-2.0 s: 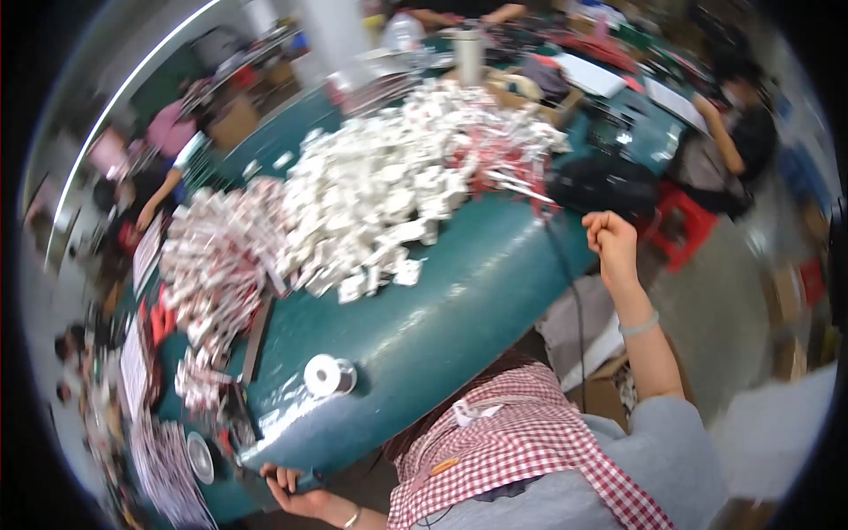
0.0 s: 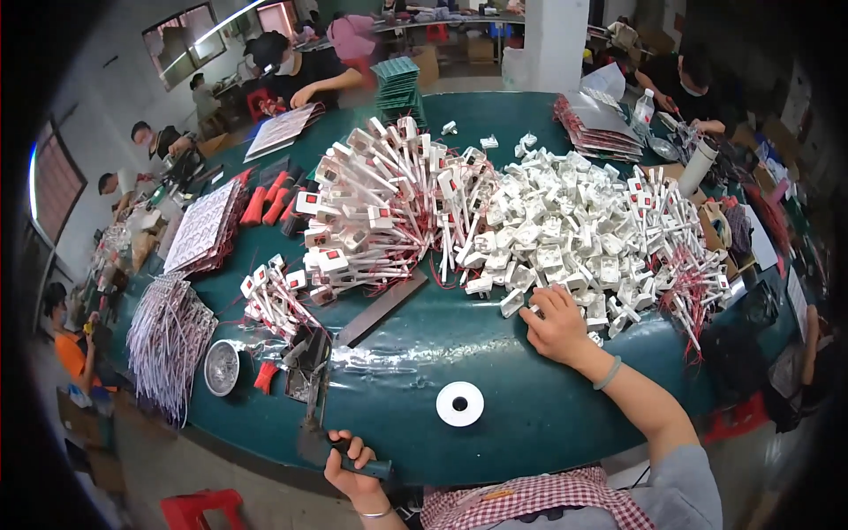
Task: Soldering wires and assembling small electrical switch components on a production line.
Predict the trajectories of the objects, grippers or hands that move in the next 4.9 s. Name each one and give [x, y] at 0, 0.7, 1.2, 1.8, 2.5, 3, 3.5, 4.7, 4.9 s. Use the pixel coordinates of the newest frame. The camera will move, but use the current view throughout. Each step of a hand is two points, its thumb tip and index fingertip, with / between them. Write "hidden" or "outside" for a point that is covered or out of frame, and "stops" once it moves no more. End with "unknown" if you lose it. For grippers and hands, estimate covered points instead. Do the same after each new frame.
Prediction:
white square plug base: hidden hidden hidden hidden hidden hidden [533, 350] [458, 402] [459, 404]
white square plug base: hidden hidden hidden hidden hidden [534, 325] [592, 374] stops
right hand: [531, 327]/[526, 313] [536, 323]/[527, 311] [535, 317]/[522, 297] [542, 315]/[535, 302] [541, 312]/[536, 305] [543, 320]/[543, 317] [531, 367]/[541, 358] [453, 420]/[461, 402] [450, 425]/[453, 384]

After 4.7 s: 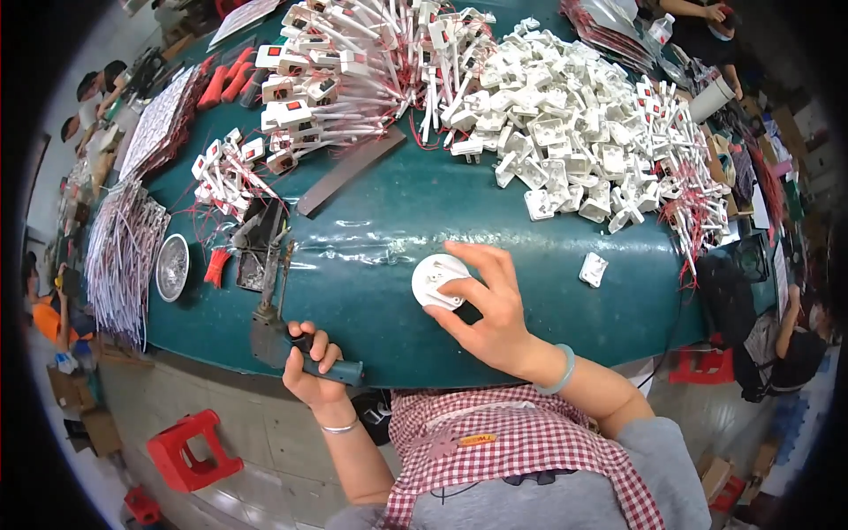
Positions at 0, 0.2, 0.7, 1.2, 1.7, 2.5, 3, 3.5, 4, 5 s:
dark teal soldering gun: [274, 339] [275, 338] [275, 344] [275, 349] [273, 347] [442, 293] [447, 298] [459, 307] [430, 246] [392, 347]
white solder wire spool: [439, 284] [442, 286] [471, 270] [472, 263] stops
white square plug base: [444, 282] [445, 286] [475, 270] [483, 261] [483, 261] [483, 261] [483, 261] [483, 261] [478, 262] [474, 259]
white switch housing with tube and red wires: hidden hidden hidden hidden [453, 25] [506, 318] [507, 323] [512, 321] [512, 289] [496, 299]
right hand: [435, 307]/[447, 284] [431, 314]/[438, 260] [467, 296]/[465, 243] [458, 89]/[462, 77] [459, 59]/[451, 54] [547, 313]/[535, 305] [513, 318]/[509, 302] [514, 295]/[501, 287] [504, 264]/[509, 261] [493, 265]/[505, 263]

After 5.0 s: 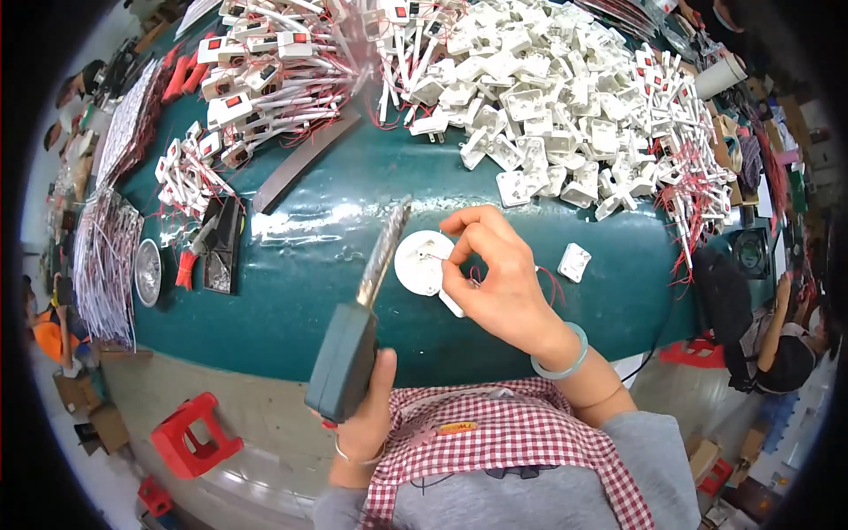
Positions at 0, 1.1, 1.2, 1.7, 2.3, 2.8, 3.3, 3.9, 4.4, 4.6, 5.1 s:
dark teal soldering gun: [347, 350] [368, 380] [368, 380] [367, 381] [361, 384] [363, 378] [343, 375] [389, 277] stops
white square plug base: [429, 256] [429, 256] [429, 256] [429, 256] [429, 256] [429, 256] [429, 256] [432, 269] stops
left hand: [386, 350]/[358, 331] [396, 387]/[379, 378] [397, 387]/[380, 378] [396, 389]/[380, 381] [390, 388]/[374, 380] [392, 387]/[376, 378] [378, 378]/[354, 356] [424, 296]/[404, 286] stops

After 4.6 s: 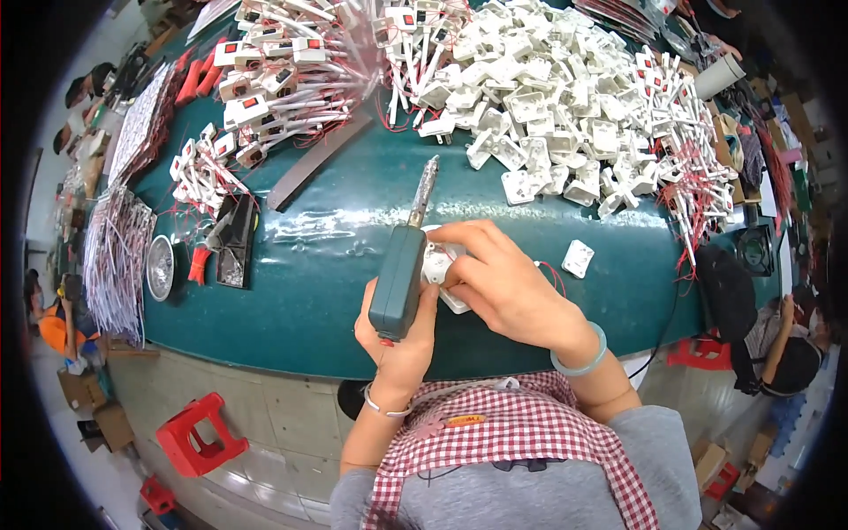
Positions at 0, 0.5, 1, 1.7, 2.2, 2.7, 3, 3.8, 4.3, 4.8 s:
dark teal soldering gun: [400, 270] [398, 271] [388, 259] [367, 278] [351, 371] [361, 376] [366, 373] [368, 375] [358, 379] [372, 373]
white switch housing with tube and red wires: [456, 299] [467, 297] [448, 302] [440, 305] [435, 308] [427, 305] stops
left hand: [433, 288]/[413, 278] [433, 286]/[416, 278] [431, 283]/[407, 257] [408, 292]/[377, 269] [386, 371]/[367, 367] [390, 381]/[371, 375] [395, 379]/[377, 372] [396, 382]/[380, 375] [390, 384]/[372, 382] [398, 381]/[381, 380]
right hand: [457, 290]/[456, 276] [460, 276]/[461, 272] [445, 286]/[448, 280] [447, 263]/[456, 262] stops

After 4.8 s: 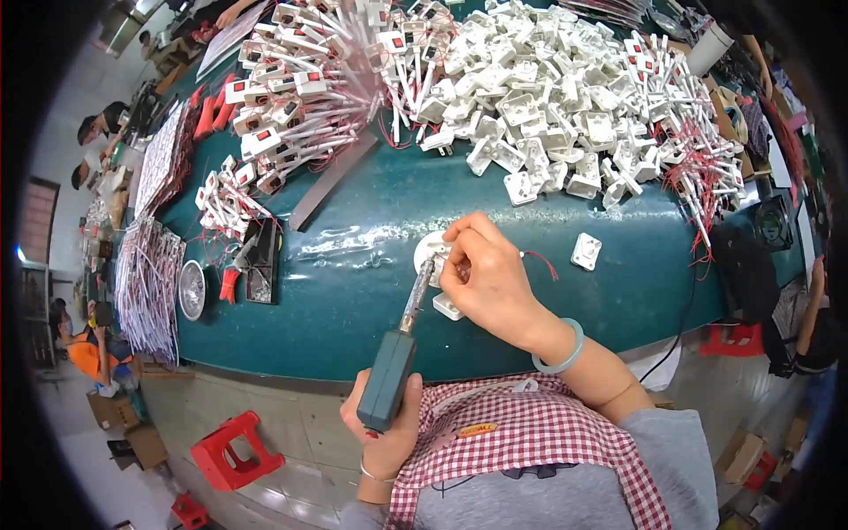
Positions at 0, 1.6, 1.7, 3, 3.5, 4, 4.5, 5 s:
dark teal soldering gun: [390, 371] [326, 326] [325, 326] [319, 337] [278, 350] [272, 354] stops
white square plug base: [437, 265] [437, 265] [437, 265] [454, 262] [329, 268] [283, 288] stops
white switch housing with tube and red wires: [448, 306] [472, 289] [472, 289] [491, 243] [348, 252] [302, 306] stops
left hand: [415, 377]/[399, 378] [355, 331]/[349, 320] [355, 332]/[350, 320] [345, 342]/[341, 327] [296, 349]/[293, 334] [288, 358]/[287, 342] stops
right hand: [452, 264]/[458, 262] [465, 253]/[468, 255] [466, 253]/[468, 255] [478, 265]/[474, 227] [345, 269]/[307, 235] [340, 219]/[321, 146] [401, 186]/[400, 184] [450, 158]/[440, 144]

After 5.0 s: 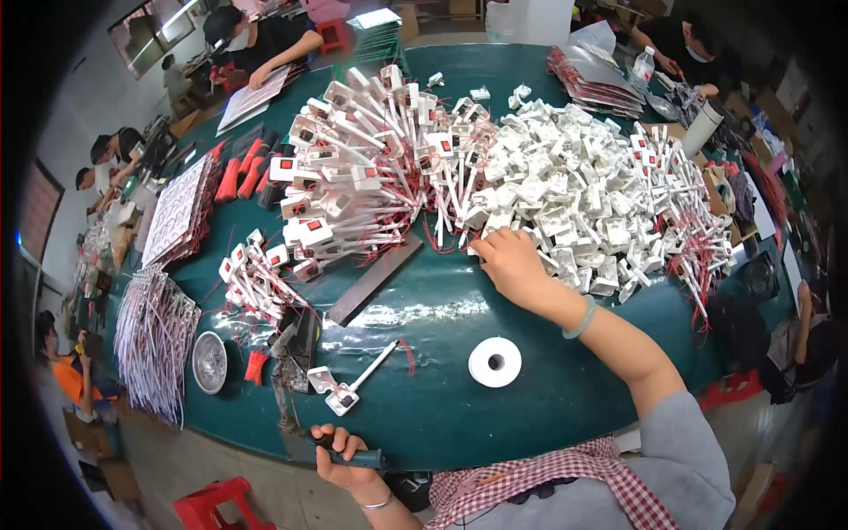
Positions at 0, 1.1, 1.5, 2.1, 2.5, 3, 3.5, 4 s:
white square plug base: [476, 249] [470, 303] [471, 294] [471, 294] [471, 294] [468, 290] [490, 307] [496, 353]
white square plug base: hidden hidden [473, 216] [464, 248] stops
right hand: [484, 261]/[477, 248] [487, 290]/[476, 292] [480, 221]/[471, 207] [473, 238]/[473, 231] [486, 236]/[483, 223] [464, 304]/[468, 275] [497, 325]/[491, 299] [503, 376]/[499, 357]

